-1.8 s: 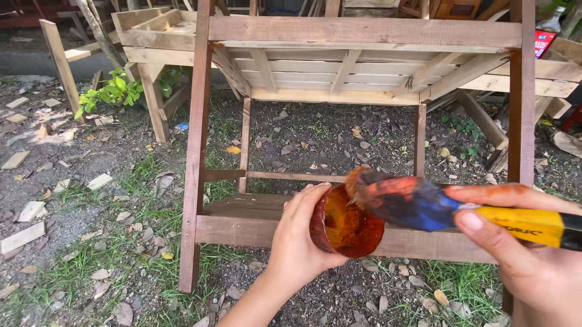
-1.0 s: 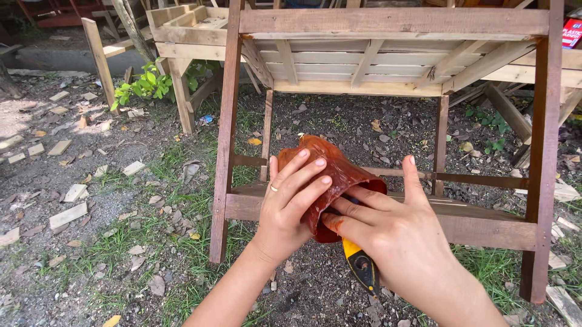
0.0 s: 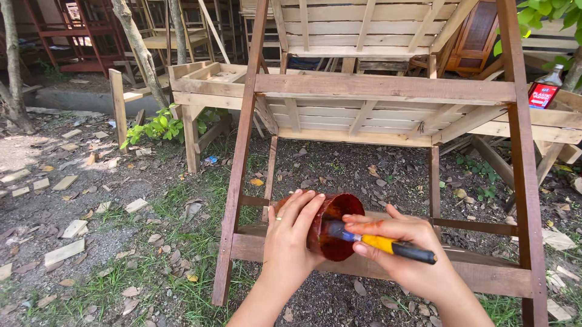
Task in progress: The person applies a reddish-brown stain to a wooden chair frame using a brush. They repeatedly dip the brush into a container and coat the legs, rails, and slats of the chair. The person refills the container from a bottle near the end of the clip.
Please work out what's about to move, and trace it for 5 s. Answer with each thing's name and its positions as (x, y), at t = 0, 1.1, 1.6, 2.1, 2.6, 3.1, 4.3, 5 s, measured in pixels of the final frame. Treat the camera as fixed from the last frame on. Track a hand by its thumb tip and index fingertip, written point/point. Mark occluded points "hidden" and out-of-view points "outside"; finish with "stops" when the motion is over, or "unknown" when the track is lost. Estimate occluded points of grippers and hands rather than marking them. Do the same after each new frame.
red-stained cut plastic bottle cup: (327, 224) (323, 208) (403, 158) (298, 144) (282, 137) (284, 154) (278, 155) (275, 155)
paintbrush with yellow and black handle: (373, 241) (392, 194) (468, 136) (377, 90) (362, 81) (346, 63) (300, 89) (287, 89)
left hand: (329, 249)/(319, 197) (342, 223)/(306, 179) (428, 169)/(382, 127) (313, 150)/(290, 120) (295, 145)/(271, 115) (298, 164)/(264, 136) (291, 166)/(262, 140) (288, 165)/(259, 140)
right hand: (357, 248)/(351, 229) (406, 191)/(394, 186) (475, 127)/(469, 131) (378, 81)/(379, 83) (358, 71)/(360, 75) (338, 62)/(343, 63) (309, 97)/(294, 85) (291, 94)/(278, 84)

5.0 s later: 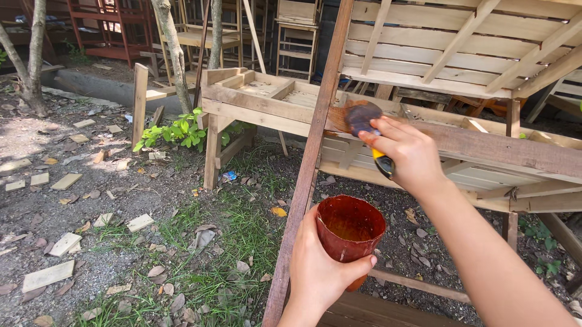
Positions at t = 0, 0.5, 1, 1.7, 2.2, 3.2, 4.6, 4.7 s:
red-stained cut plastic bottle cup: (350, 236) (368, 255) (354, 242) (461, 284) (498, 290) (511, 285) (448, 271) (433, 268)
paintbrush with yellow and black handle: (373, 141) (576, 195) (414, 168) outside outside outside outside outside
left hand: (373, 260)/(326, 206) (390, 282)/(346, 218) (382, 264)/(330, 213) (485, 320)/(431, 242) outside/(465, 248) outside/(482, 241) (480, 308)/(417, 230) (465, 306)/(405, 231)
right hand: (375, 148)/(361, 133) (566, 198)/(568, 189) (410, 176)/(410, 164) outside outside outside outside outside

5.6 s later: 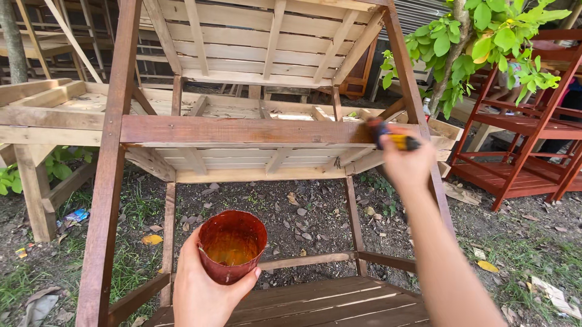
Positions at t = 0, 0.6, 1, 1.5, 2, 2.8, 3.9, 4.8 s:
red-stained cut plastic bottle cup: (232, 247) (198, 247) (228, 243) (234, 235) (226, 180) (238, 244) (212, 250) (229, 259)
paintbrush with yellow and black handle: (391, 136) (220, 134) (410, 144) (350, 225) (243, 204) (329, 133) (370, 162) (348, 148)
left hand: (256, 268)/(201, 224) (226, 262)/(168, 225) (247, 267)/(198, 215) (250, 252)/(215, 209) (229, 195)/(225, 158) (262, 252)/(219, 208) (239, 259)/(186, 220) (252, 270)/(202, 225)
right hand: (384, 137)/(389, 128) (209, 129)/(212, 120) (404, 145)/(437, 139) (334, 240)/(334, 218) (262, 215)/(228, 197) (325, 137)/(329, 122) (369, 168)/(368, 152) (350, 158)/(349, 148)

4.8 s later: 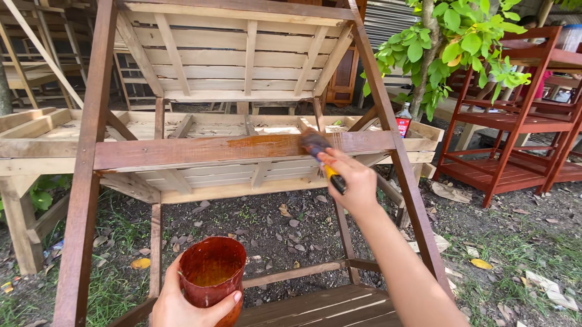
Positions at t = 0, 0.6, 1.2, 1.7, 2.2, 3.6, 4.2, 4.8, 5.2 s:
red-stained cut plastic bottle cup: (214, 280) (196, 279) (169, 271) (173, 268) (170, 269) (178, 269) (170, 263) (144, 261) (79, 276)
paintbrush with yellow and black handle: (324, 160) (381, 159) (177, 175) (287, 155) (159, 161) (221, 154) (134, 133) (131, 126) (138, 141)
left hand: (236, 289)/(185, 247) (221, 292)/(176, 249) (199, 278)/(136, 253) (200, 275)/(141, 247) (195, 279)/(138, 248) (200, 282)/(148, 248) (194, 278)/(140, 245) (171, 272)/(113, 240) (108, 279)/(49, 247)
right hand: (327, 170)/(324, 160) (373, 162)/(379, 151) (177, 182)/(168, 169) (284, 161)/(283, 150) (164, 171)/(153, 159) (216, 159)/(220, 146) (120, 120)/(127, 118) (119, 113)/(127, 112) (126, 130)/(135, 126)

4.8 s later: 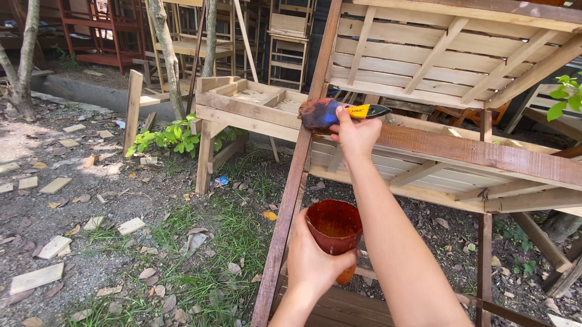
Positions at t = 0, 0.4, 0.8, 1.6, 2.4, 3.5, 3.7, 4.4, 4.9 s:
red-stained cut plastic bottle cup: (334, 234) (298, 228) (238, 214) (252, 235) (251, 238) (287, 248) (342, 276) (431, 317) (422, 304)
paintbrush with yellow and black handle: (342, 114) (344, 128) (315, 190) (338, 225) (308, 299) (355, 226) (437, 261) outside outside
left hand: (357, 253)/(311, 206) (320, 240)/(280, 198) (266, 217)/(216, 185) (276, 248)/(233, 207) (275, 250)/(234, 210) (308, 271)/(267, 218) (366, 308)/(326, 237) outside/(418, 281) (415, 325)/(424, 286)
right hand: (339, 101)/(341, 100) (341, 117)/(345, 115) (308, 187)/(310, 182) (338, 218)/(340, 216) (297, 292)/(298, 295) (359, 219)/(358, 221) (443, 252)/(441, 253) outside outside

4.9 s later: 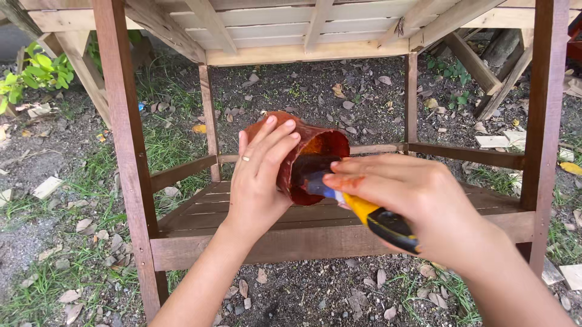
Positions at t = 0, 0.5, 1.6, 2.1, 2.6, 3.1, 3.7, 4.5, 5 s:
red-stained cut plastic bottle cup: (305, 158) (293, 141) (114, 186) (95, 185) (247, 163) (368, 189) (445, 209) (386, 273) (365, 288)
paintbrush with yellow and black handle: (353, 200) (316, 186) (258, 274) (224, 261) (433, 268) (507, 268) (548, 239) (438, 297) outside
left hand: (307, 180)/(296, 138) (293, 164)/(291, 126) (144, 205)/(64, 159) (135, 205)/(46, 150) (268, 185)/(222, 128) (383, 223)/(353, 142) (477, 233)/(417, 163) (415, 307)/(356, 237) (394, 322)/(336, 254)
right hand: (356, 213)/(338, 183) (313, 197)/(307, 176) (247, 281)/(258, 270) (223, 266)/(231, 257) (423, 277)/(435, 262) (493, 272)/(500, 246) (536, 240)/(548, 208) (440, 295)/(438, 276) (569, 258)/(580, 245)

